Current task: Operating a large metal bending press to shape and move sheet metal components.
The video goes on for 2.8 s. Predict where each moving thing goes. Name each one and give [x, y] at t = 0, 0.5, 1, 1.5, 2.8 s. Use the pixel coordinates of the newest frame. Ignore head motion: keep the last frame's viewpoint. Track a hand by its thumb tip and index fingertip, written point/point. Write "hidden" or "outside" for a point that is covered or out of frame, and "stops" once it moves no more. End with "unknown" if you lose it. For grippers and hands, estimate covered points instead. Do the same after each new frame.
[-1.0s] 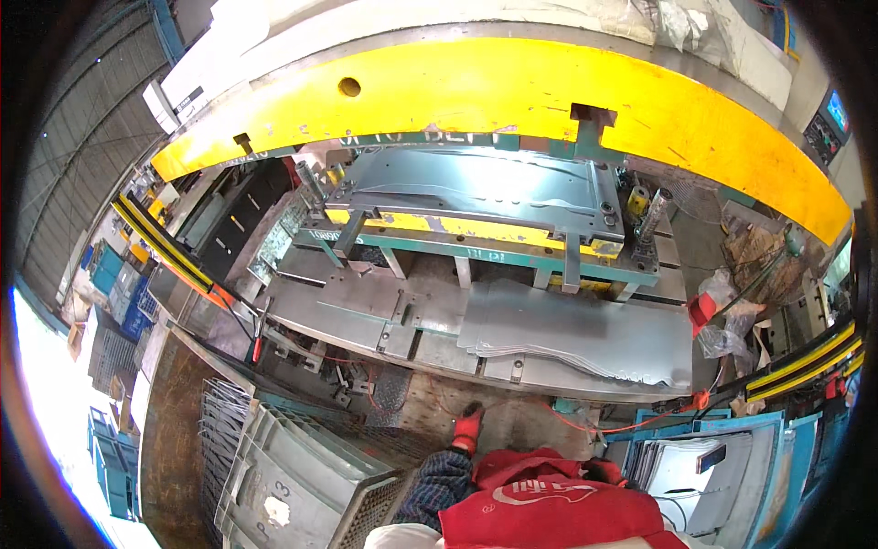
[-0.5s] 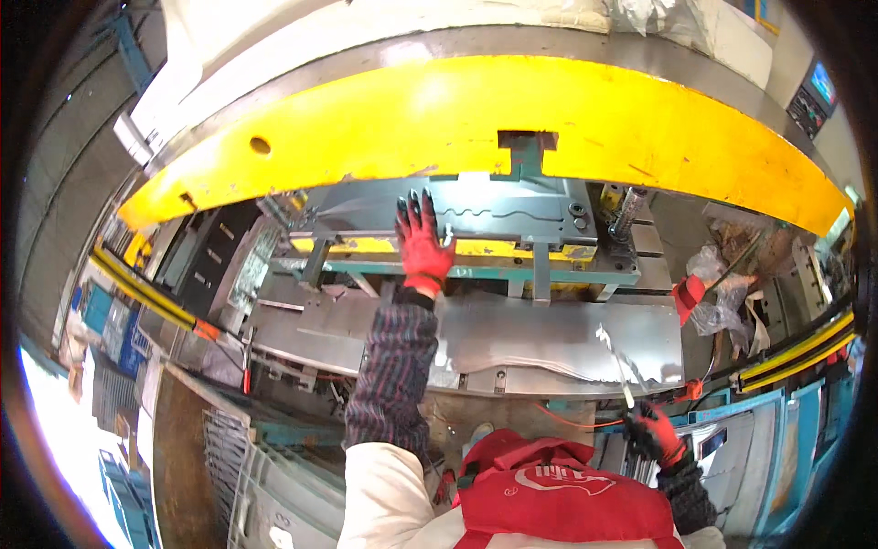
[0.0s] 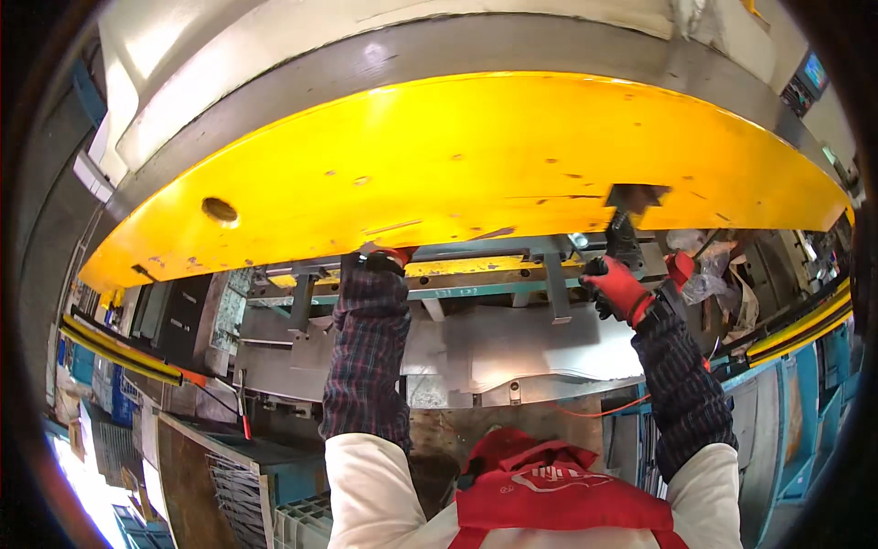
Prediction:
large gray sheet metal panel: [425, 243] [422, 277] [424, 304] [437, 309] [589, 344]
long metal locking pliers: [617, 240] [601, 324] [611, 345] [619, 380] hidden
wavy-edged metal scrap strip: [464, 279] [450, 323] [455, 357] [475, 377] [475, 377]
left hand: [419, 211]/[420, 193] [413, 319]/[413, 287] [411, 334]/[350, 357] [398, 357]/[403, 354] [564, 363]/[568, 358]
right hand: [588, 280]/[595, 273] [626, 370]/[627, 364] [641, 396]/[638, 386] [661, 418]/[653, 401] [695, 484]/[689, 480]

